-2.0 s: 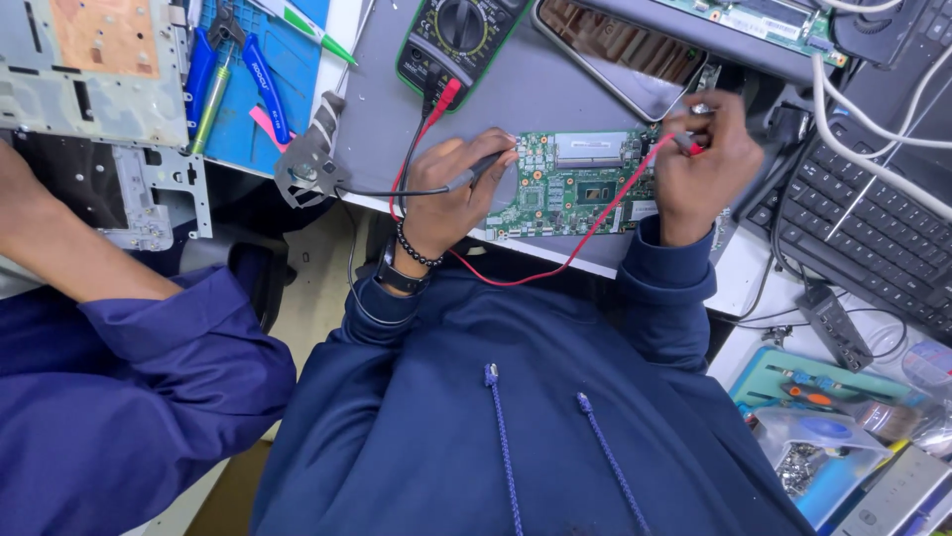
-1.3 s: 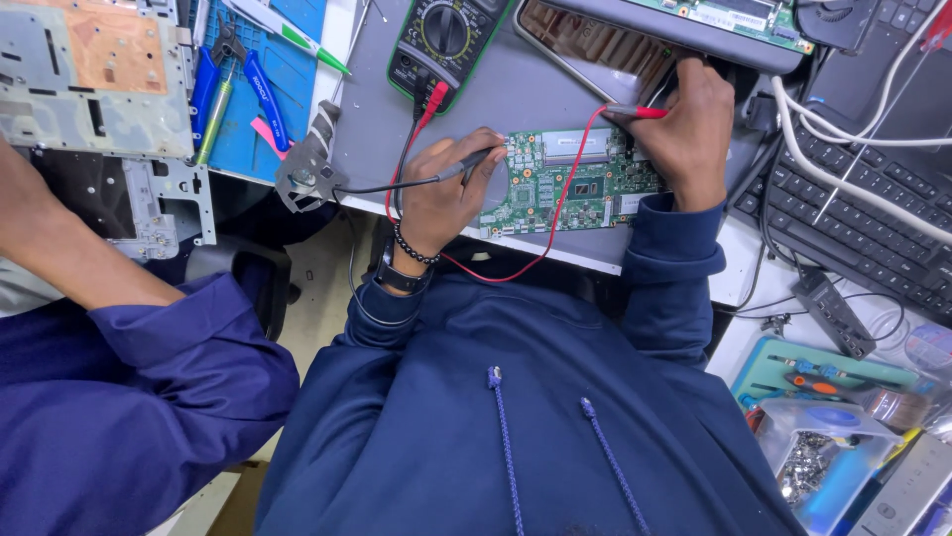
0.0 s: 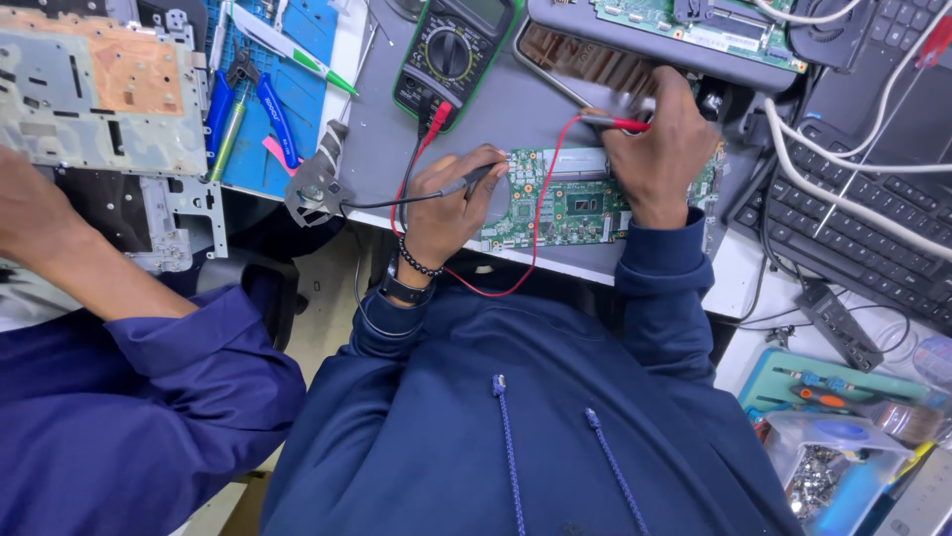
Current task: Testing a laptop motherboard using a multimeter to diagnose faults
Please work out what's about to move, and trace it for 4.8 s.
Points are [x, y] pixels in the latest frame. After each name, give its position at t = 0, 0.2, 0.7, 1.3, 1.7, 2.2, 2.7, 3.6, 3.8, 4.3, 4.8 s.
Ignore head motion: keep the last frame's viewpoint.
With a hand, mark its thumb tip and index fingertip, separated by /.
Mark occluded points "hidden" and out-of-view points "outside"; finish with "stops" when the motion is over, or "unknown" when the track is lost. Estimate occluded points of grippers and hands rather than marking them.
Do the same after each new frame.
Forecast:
red multimeter probe: [622, 124] [608, 121] [621, 115] [613, 198] [584, 144] [613, 145] [609, 151] stops
black smartphone in a clear case: [589, 65] [587, 61] [589, 73] [627, 86] [627, 86] hidden hidden hidden hidden hidden hidden
right hand: [582, 101]/[652, 77] [579, 93]/[626, 95] [653, 130]/[638, 102] [572, 171]/[589, 175] [543, 149]/[560, 129] [563, 138]/[576, 138] [560, 137]/[572, 145] [563, 144]/[576, 154] [563, 144]/[576, 156] [560, 149]/[576, 158] [556, 155]/[570, 166]

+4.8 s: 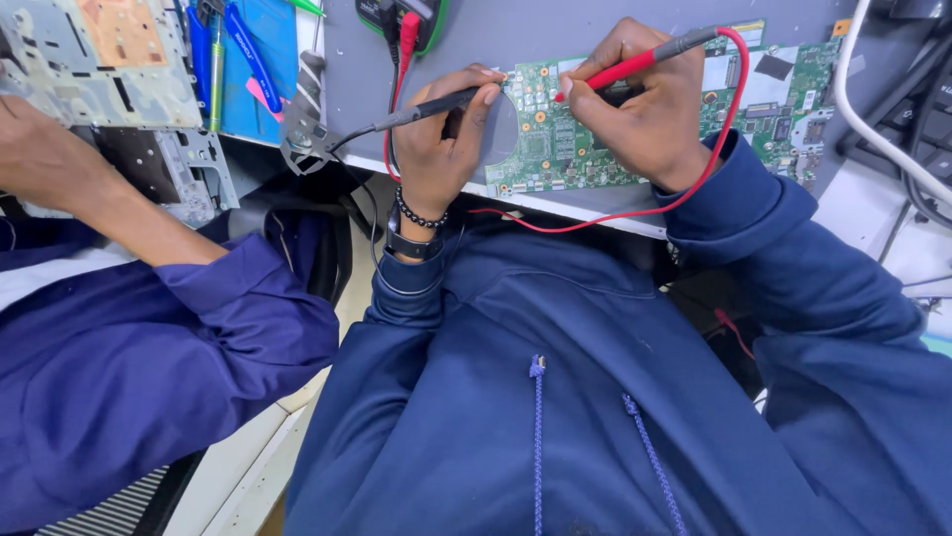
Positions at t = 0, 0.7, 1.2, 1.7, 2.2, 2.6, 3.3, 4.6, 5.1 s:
red multimeter probe: [632, 65] [624, 56] [625, 57] [638, 49] [625, 45] [659, 36] [676, 90] [717, 67] [688, 59]
black multimeter probe: [437, 106] [439, 108] [438, 114] [438, 109] [439, 117] [435, 112] [440, 114] [461, 80] [458, 72]
left hand: [491, 89]/[491, 77] [487, 96]/[487, 81] [489, 96]/[492, 83] [487, 98]/[489, 79] [489, 104]/[491, 83] [479, 109]/[480, 88] [483, 109]/[486, 85] [490, 92]/[489, 76] [480, 87]/[483, 66]
right hand: [564, 72]/[584, 86] [567, 66]/[576, 78] [568, 66]/[583, 82] [582, 60]/[595, 73] [589, 46]/[596, 45] [587, 51]/[608, 32] [612, 95]/[616, 95] [655, 75]/[664, 72] [631, 68]/[636, 71]

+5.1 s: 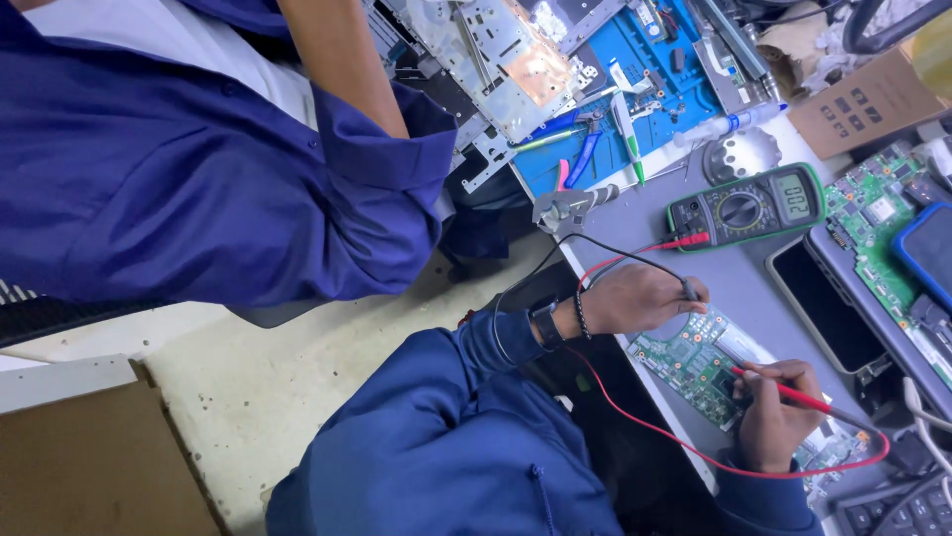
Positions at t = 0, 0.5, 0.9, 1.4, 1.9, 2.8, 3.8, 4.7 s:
red multimeter probe: [796, 396] [793, 396] [793, 396] [794, 394] [798, 395] [795, 393] [790, 401] [781, 409]
left hand: [703, 309]/[699, 300] [703, 311]/[696, 302] [704, 312]/[698, 302] [702, 311]/[699, 304] [703, 313]/[698, 304] [703, 311]/[698, 302] [718, 319]/[722, 309] [716, 325]/[720, 317]

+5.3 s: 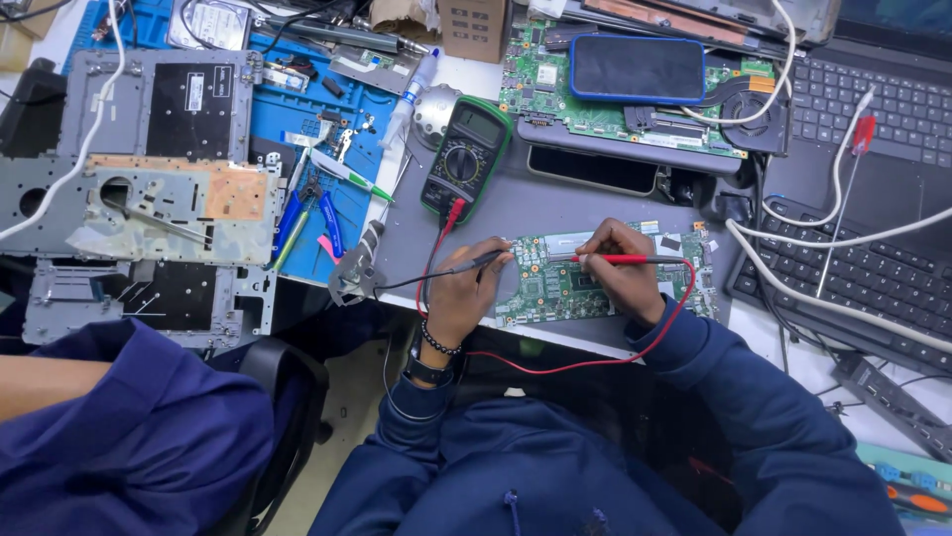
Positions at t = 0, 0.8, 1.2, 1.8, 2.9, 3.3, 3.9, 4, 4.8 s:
red multimeter probe: [623, 259] [631, 246] [630, 254] [630, 305] stops
right hand: [583, 255]/[584, 254] [592, 238]/[603, 232] [588, 246]/[598, 241] [590, 289]/[619, 294] [591, 288]/[620, 297] [592, 289]/[615, 296] [594, 290]/[621, 299] stops

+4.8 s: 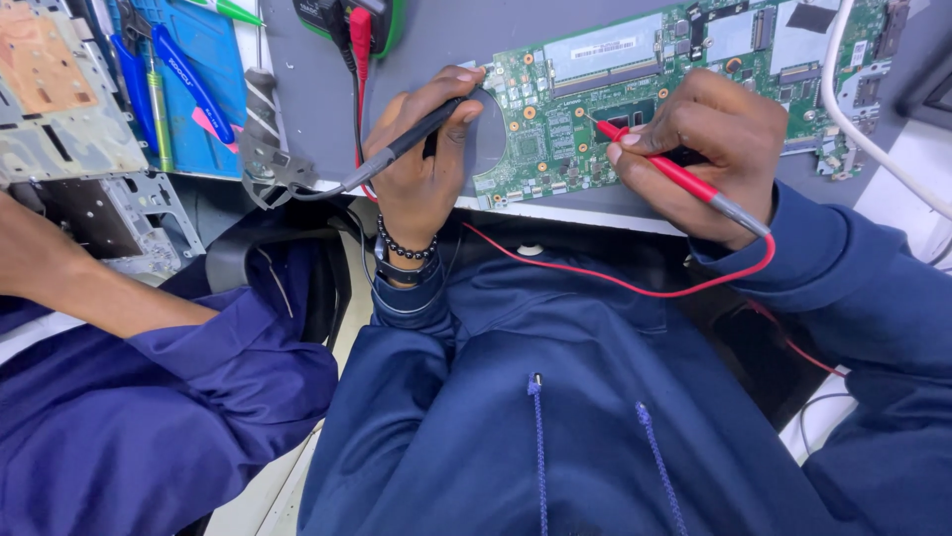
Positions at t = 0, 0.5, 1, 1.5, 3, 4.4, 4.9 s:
red multimeter probe: [677, 174] [678, 174] [680, 173] [673, 178] [686, 176] [629, 160] [629, 160]
right hand: [609, 140]/[657, 159] [608, 141]/[660, 162] [609, 140]/[650, 156] [609, 147]/[647, 164] [614, 143]/[652, 157] [561, 137]/[598, 148] [562, 139]/[595, 146]

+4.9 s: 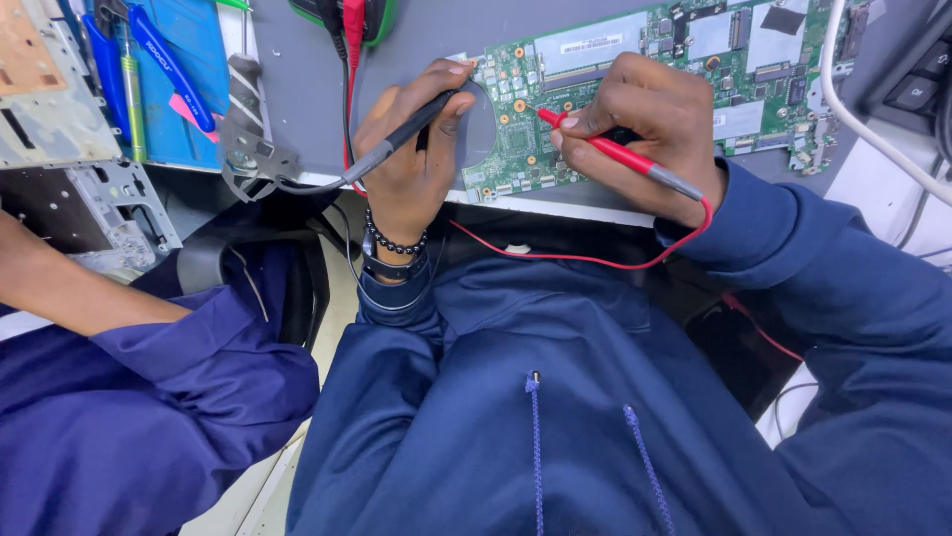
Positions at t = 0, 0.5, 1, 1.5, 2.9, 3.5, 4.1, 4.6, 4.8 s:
red multimeter probe: [616, 152] [617, 151] [608, 161] [602, 165] [603, 165] [600, 167] [600, 167] [605, 163] [649, 127]
right hand: [551, 131]/[583, 138] [550, 130]/[585, 140] [545, 158]/[565, 149] [544, 157]/[566, 154] [544, 160]/[560, 152] [541, 158]/[563, 152] [542, 158]/[561, 152] [546, 159]/[565, 150] [562, 149]/[588, 138]

